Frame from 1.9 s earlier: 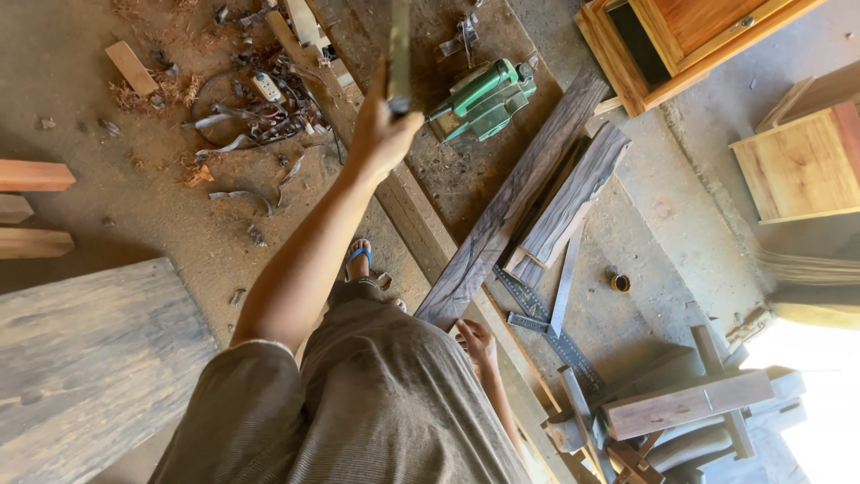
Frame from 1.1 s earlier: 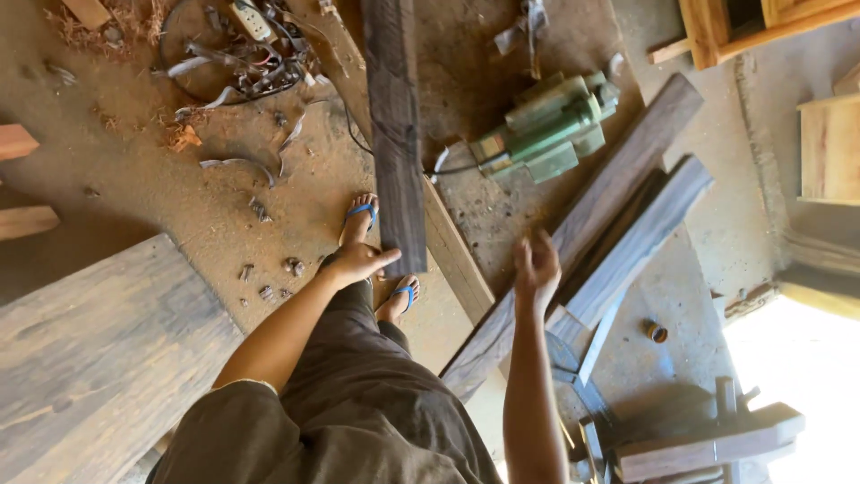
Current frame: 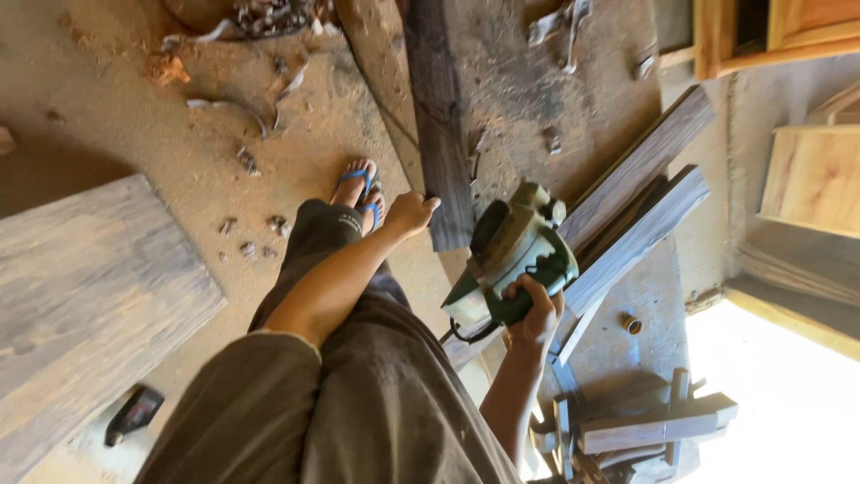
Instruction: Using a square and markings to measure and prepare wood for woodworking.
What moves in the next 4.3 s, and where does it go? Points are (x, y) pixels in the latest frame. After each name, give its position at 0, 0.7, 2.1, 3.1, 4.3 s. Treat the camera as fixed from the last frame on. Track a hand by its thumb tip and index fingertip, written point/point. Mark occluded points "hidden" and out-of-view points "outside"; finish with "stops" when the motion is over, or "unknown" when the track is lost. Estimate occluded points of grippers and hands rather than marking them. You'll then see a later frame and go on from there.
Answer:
dark wooden plank: (437, 114) (466, 78) outside stops
green electric planer: (513, 262) (534, 242) (490, 47) (482, 93) (498, 128)
black power cord: (390, 118) (390, 118) (347, 225) (342, 231) (353, 228)
left hand: (439, 198)/(422, 216) (428, 178)/(415, 195) (313, 179)/(305, 172) (319, 186)/(310, 178) (338, 184)/(327, 175)
right hand: (532, 278)/(541, 258) (522, 265)/(527, 247) (484, 113)/(489, 103) (480, 161)/(484, 153) (494, 187)/(497, 176)

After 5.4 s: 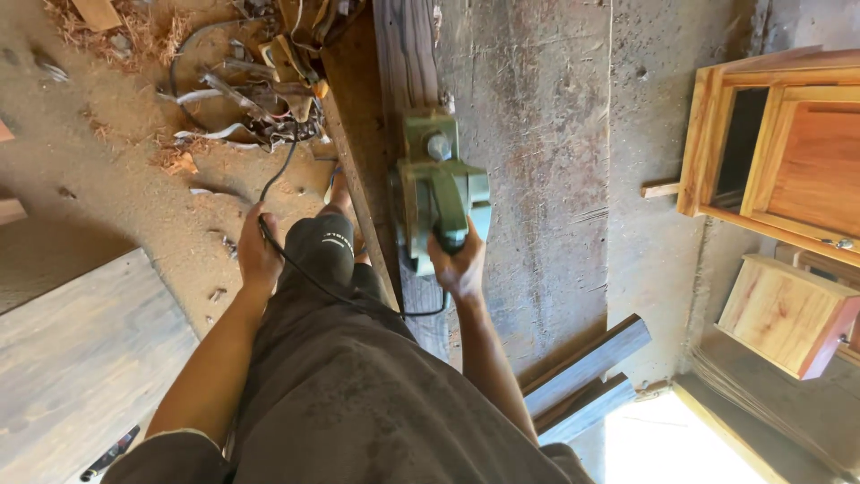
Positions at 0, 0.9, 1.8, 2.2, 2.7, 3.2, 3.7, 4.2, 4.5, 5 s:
green electric planer: (441, 192) (432, 238) (448, 86) (471, 130) (456, 264) (452, 137) (452, 76) (435, 237) (447, 161) (437, 87)
black power cord: (285, 258) (281, 264) (275, 247) (284, 229) (324, 265) (292, 251) (282, 248) (299, 279) (290, 267) (285, 248)
left hand: (271, 215)/(262, 203) (262, 217)/(252, 203) (249, 213)/(243, 203) (257, 185)/(251, 174) (315, 227)/(308, 208) (270, 215)/(263, 203) (262, 219)/(253, 208) (282, 237)/(271, 223) (266, 230)/(258, 219) (264, 224)/(258, 215)
right hand: (435, 233)/(440, 223) (427, 282)/(432, 272) (440, 86)/(443, 86) (459, 149)/(465, 147) (449, 309)/(457, 304) (444, 172)/(450, 158) (442, 102)/(444, 98) (430, 285)/(435, 277) (440, 197)/(444, 190) (439, 83)/(440, 87)

